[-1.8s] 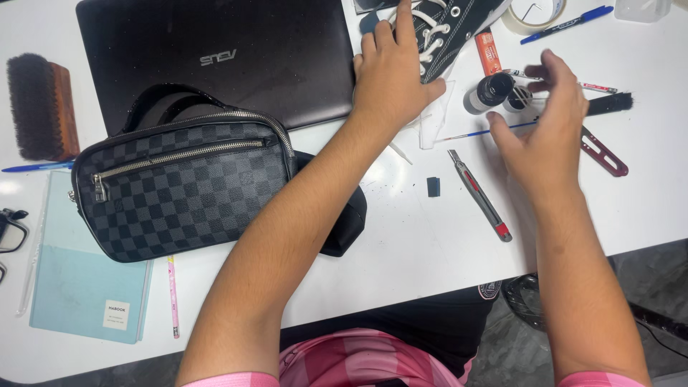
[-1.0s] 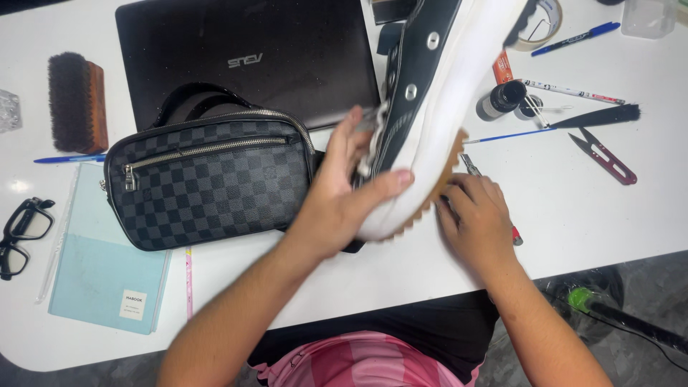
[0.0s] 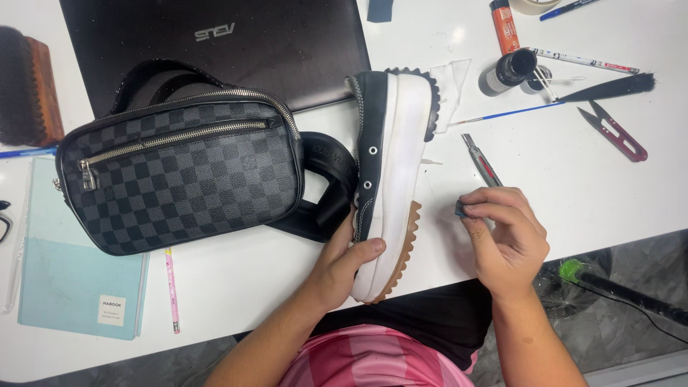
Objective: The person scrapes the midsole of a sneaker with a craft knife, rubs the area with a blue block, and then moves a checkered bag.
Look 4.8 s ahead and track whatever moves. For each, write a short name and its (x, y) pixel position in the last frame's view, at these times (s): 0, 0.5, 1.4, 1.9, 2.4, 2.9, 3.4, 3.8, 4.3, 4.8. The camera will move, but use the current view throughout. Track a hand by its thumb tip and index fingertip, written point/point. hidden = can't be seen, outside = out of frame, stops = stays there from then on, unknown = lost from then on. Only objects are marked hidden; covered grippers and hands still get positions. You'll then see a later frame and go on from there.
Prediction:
small blue-gray block: (461, 209) (419, 198) hidden hidden (407, 237) (434, 242) (425, 219) (420, 229) (416, 233) (417, 242)
left hand: (377, 243)/(384, 200) (382, 231)/(379, 195) (380, 215)/(385, 209) (382, 216)/(384, 204) (381, 219)/(384, 210) (389, 216)/(383, 167) (399, 222)/(404, 201) (398, 224)/(398, 204) (397, 220)/(396, 199) (397, 218)/(396, 200)
right hand: (463, 211)/(468, 207) (427, 207)/(429, 194) (407, 261)/(397, 247) (399, 269)/(394, 256) (405, 259)/(399, 248) (448, 248)/(452, 229) (429, 229)/(434, 217) (422, 243)/(430, 239) (422, 246)/(427, 243) (422, 257)/(426, 253)

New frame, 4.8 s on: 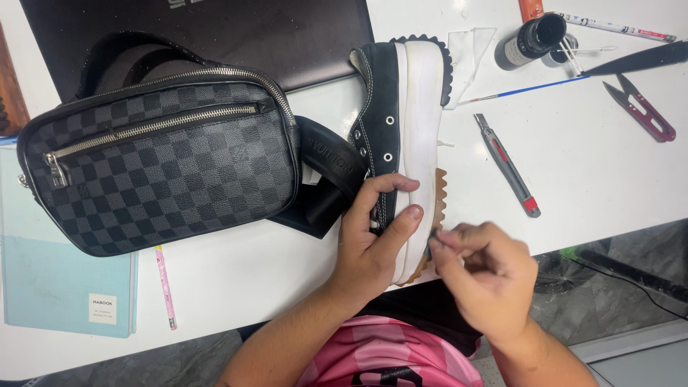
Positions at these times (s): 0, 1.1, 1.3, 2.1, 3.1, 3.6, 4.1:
small blue-gray block: (434, 234) (429, 257) (436, 256) (421, 251) (453, 209) stops
gray and red craft knife: (506, 166) (506, 166) (506, 166) (506, 166) (511, 185) (508, 249) (479, 240)
left hand: (414, 211)/(413, 188) (414, 212)/(410, 188) (417, 211)/(413, 184) (417, 206)/(413, 175) stops
right hand: (438, 249)/(443, 245) (435, 267)/(440, 260) (439, 267)/(446, 252) (431, 250)/(433, 236) (527, 177)/(522, 174) (507, 262)/(515, 237) (497, 251)/(485, 227)

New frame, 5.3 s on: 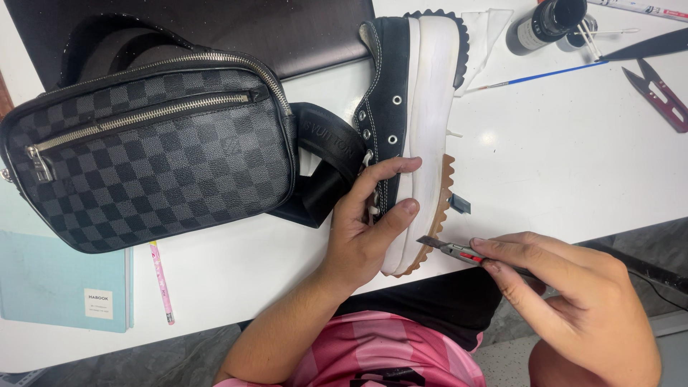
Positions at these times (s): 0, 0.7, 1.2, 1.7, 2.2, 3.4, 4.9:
gray and red craft knife: (478, 258) (479, 261) (480, 258) (475, 263) (481, 237) (477, 246) (480, 247)
right hand: (497, 268)/(486, 245) (478, 279)/(481, 256) (480, 269)/(480, 254) (476, 270)/(479, 257) (494, 247)/(494, 225) (487, 259)/(490, 239) (497, 261)/(501, 235)

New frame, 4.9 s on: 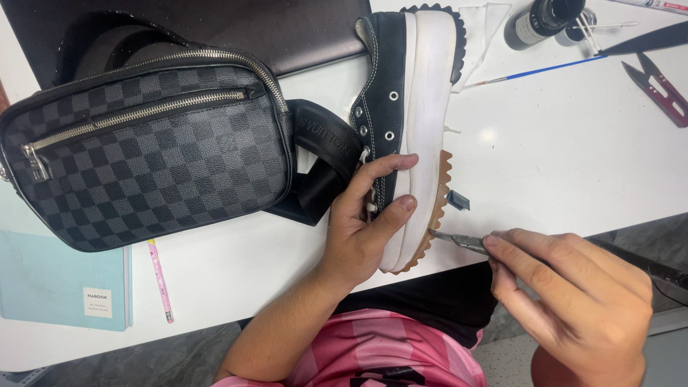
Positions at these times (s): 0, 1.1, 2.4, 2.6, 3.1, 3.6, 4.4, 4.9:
black platform sneaker with white midsole: (407, 139) (409, 140) (408, 144) (408, 143) (410, 143) (414, 139) (440, 119) (441, 128)
small blue-gray block: (458, 200) (458, 200) (458, 200) (458, 200) (458, 200) (458, 200) (516, 231) (478, 230)
gray and red craft knife: (480, 245) (488, 253) (458, 224) (458, 227) (503, 239) (529, 174) (550, 166) (550, 166)
left hand: (409, 203)/(409, 163) (410, 203)/(410, 163) (416, 211)/(411, 175) (415, 210)/(412, 176) (418, 209)/(412, 172) (408, 203)/(407, 157) (459, 173)/(483, 142) (463, 171)/(498, 134)
right hand: (497, 259)/(502, 233) (487, 264)/(487, 231) (468, 238)/(466, 212) (471, 240)/(472, 216) (466, 251)/(468, 235) (493, 157)/(492, 153) (518, 232)/(514, 225) (480, 232)/(489, 231)

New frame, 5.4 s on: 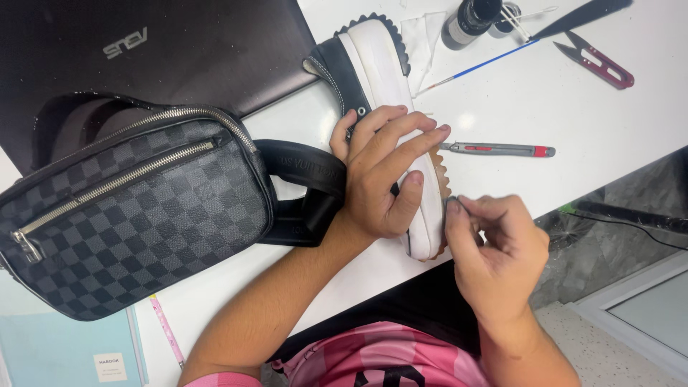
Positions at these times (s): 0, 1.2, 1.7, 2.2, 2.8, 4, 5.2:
small blue-gray block: (450, 201) (451, 181) (452, 182) (450, 185) (449, 225) (448, 207) (476, 206)
right hand: (453, 206)/(464, 208) (456, 187)/(468, 199) (453, 187)/(468, 202) (454, 191)/(466, 203) (451, 222)/(464, 237) (451, 206)/(465, 218) (484, 194)/(490, 197)

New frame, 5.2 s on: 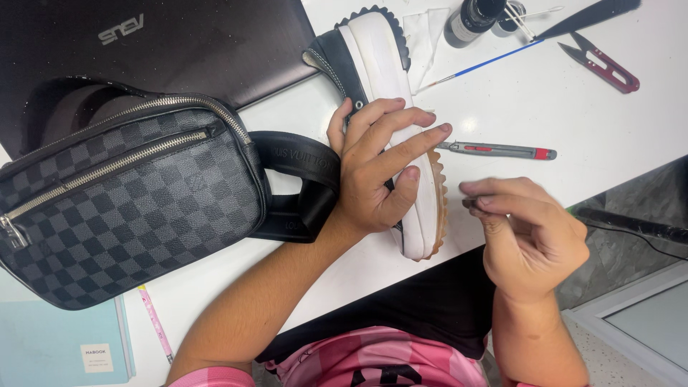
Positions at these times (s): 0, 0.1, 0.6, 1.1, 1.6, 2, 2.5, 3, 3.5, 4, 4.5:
black platform sneaker with white midsole: (388, 133) (388, 132) (388, 131) (388, 133) (389, 131) (395, 142) (397, 143) (379, 133) (370, 138) (365, 133) (366, 130)
small blue-gray block: (471, 203) (473, 189) (446, 180) (457, 213) (473, 189) (458, 197) (446, 201) (438, 212) (439, 219) (431, 210) (430, 214)
left hand: (417, 163)/(445, 133) (417, 163)/(446, 133) (414, 161)/(445, 133) (414, 162)/(445, 134) (415, 164)/(420, 137) (418, 187)/(427, 166) (396, 154)/(350, 117) (409, 173)/(348, 110) (400, 181)/(345, 104) (394, 171)/(353, 105) (394, 167)/(360, 107)
right hand: (480, 193)/(486, 196) (475, 190)/(479, 192) (462, 194)/(451, 177) (462, 224)/(460, 213) (487, 194)/(501, 179) (463, 208)/(463, 181) (448, 204)/(447, 191) (443, 210)/(449, 204) (443, 227)/(450, 213) (433, 216)/(448, 223) (430, 218)/(447, 228)

